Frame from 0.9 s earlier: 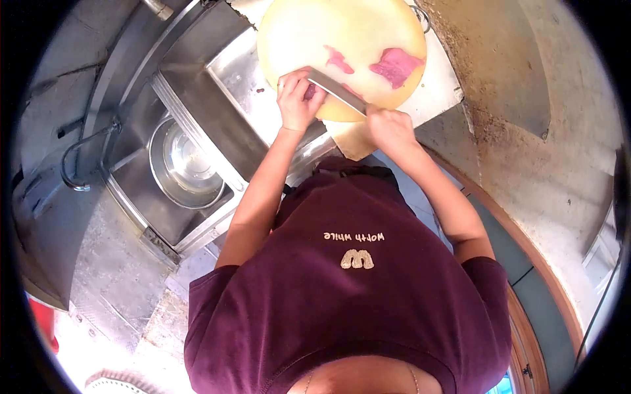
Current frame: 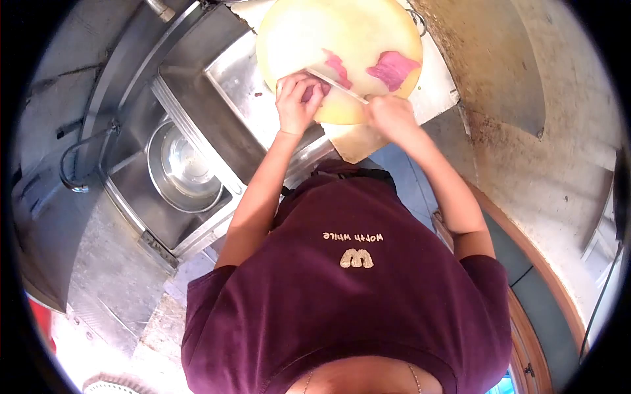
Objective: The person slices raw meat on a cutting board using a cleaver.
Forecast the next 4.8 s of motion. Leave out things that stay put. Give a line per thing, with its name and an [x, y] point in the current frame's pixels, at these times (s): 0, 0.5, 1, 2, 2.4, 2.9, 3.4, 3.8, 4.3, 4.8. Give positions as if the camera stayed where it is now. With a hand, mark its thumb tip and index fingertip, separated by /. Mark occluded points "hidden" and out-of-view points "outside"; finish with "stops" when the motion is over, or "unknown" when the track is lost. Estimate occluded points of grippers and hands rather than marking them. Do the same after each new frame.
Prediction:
steel cleaver with wooden handle: [338, 86] [314, 84] [343, 73] [341, 87] [281, 71] [336, 83] [285, 72] [326, 95] [321, 90] [303, 82]
thick chunk of raw red meat: [314, 89] [307, 90] [313, 86] [312, 87] [304, 93] [312, 88] [302, 94] stops
left hand: [318, 87]/[315, 82] [314, 91]/[311, 77] [313, 87]/[310, 84] [314, 90]/[308, 84] [313, 89]/[307, 79] [310, 91]/[307, 87] stops
right hand: [366, 105]/[369, 105] [349, 110]/[350, 108] [367, 97]/[371, 100] [362, 106]/[365, 106] [322, 94]/[323, 95] [356, 100]/[365, 102] [322, 96]/[325, 99] [362, 121]/[366, 120] [349, 104]/[357, 104] [335, 92]/[335, 91]

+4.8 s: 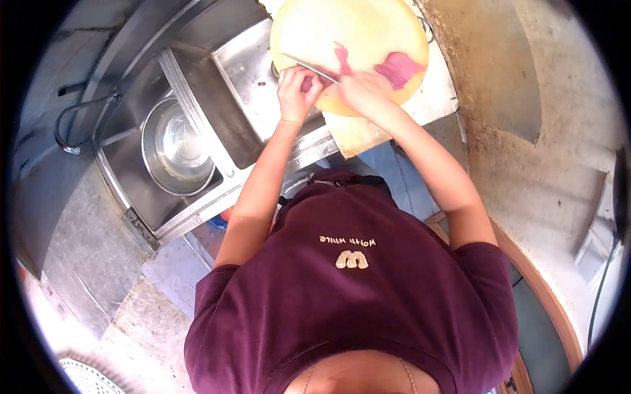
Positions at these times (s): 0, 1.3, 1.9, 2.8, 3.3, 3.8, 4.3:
steel cleaver with wooden handle: [313, 69] [325, 82] [334, 77] [343, 81] [339, 73] [330, 59] [330, 73]
thick chunk of raw red meat: [309, 82] [312, 85] [324, 84] [320, 87] [311, 86] stops
left hand: [315, 78]/[312, 74] [319, 84]/[312, 76] [315, 82]/[309, 76] [314, 92]/[309, 83] [299, 209]/[295, 203] [284, 210]/[285, 215] [349, 366]/[356, 361]
right hand: [343, 81]/[342, 82] [359, 101]/[364, 101] [336, 80]/[342, 50] [336, 70]/[338, 49] [336, 70]/[338, 43] [333, 70]/[339, 59] [339, 77]/[333, 50]

